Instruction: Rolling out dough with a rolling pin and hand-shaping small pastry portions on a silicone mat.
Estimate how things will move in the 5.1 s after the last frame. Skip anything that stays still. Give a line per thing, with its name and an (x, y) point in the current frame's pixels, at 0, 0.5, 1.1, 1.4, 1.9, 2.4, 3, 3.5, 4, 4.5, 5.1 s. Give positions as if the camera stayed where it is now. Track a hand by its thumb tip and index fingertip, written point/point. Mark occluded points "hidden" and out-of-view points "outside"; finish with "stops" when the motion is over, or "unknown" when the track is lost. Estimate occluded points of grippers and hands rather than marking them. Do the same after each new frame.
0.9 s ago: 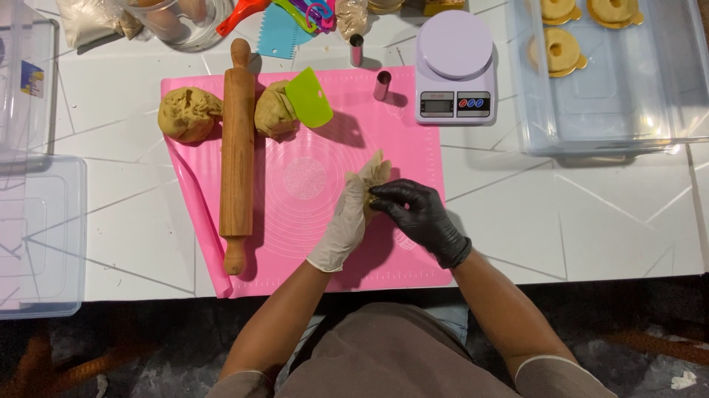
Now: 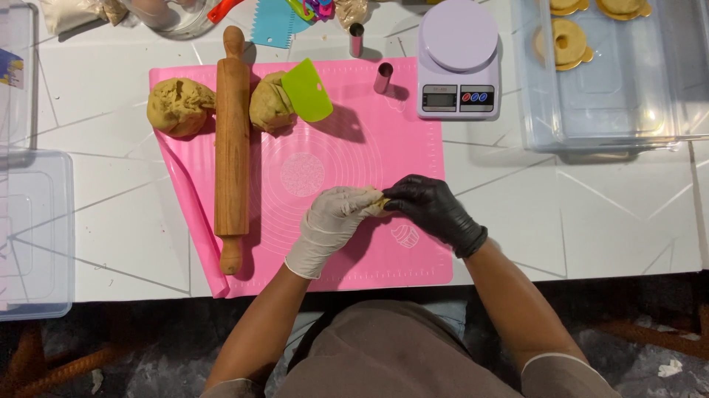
left hand: (387, 213)/(382, 195) (375, 208)/(379, 204) (376, 213)/(375, 188) (365, 196)/(370, 192) (370, 203)/(366, 189) (375, 211)/(372, 199) (386, 213)/(384, 201) (361, 206)/(375, 198) (382, 216)/(378, 203) (380, 215)/(376, 199) (377, 212)/(377, 197)
right hand: (385, 206)/(383, 197) (389, 214)/(387, 196) (390, 210)/(390, 197) (378, 220)/(378, 198) (380, 211)/(381, 191) (390, 213)/(388, 199) (388, 217)/(386, 200) (388, 212)/(387, 198) (388, 211)/(383, 201) (396, 212)/(392, 204) (389, 209)/(387, 205)

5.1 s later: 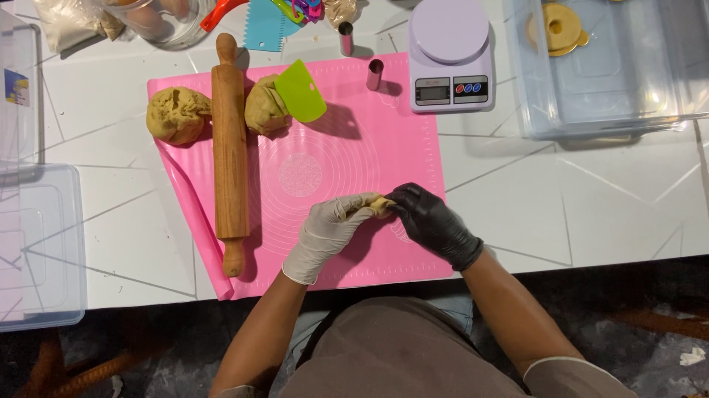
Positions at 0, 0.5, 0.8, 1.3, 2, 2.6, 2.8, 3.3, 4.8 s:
small piece of yellow dough: (380, 206) (382, 205) (385, 207) (395, 209) (399, 214) (394, 221) (395, 222) (388, 224) (379, 219)
left hand: (374, 209)/(374, 193) (375, 214)/(374, 188) (375, 210)/(376, 181) (390, 215)/(385, 180) (393, 212)/(391, 194) (385, 215)/(379, 186) (388, 226)/(383, 192) (376, 222)/(383, 203) (373, 221)/(366, 192)
right hand: (386, 205)/(384, 200) (391, 203)/(390, 201) (391, 204)/(389, 196) (396, 218)/(396, 190) (398, 218)/(397, 207) (401, 220)/(397, 208) (399, 215)/(394, 211) (396, 224)/(393, 217) (397, 223)/(388, 221)

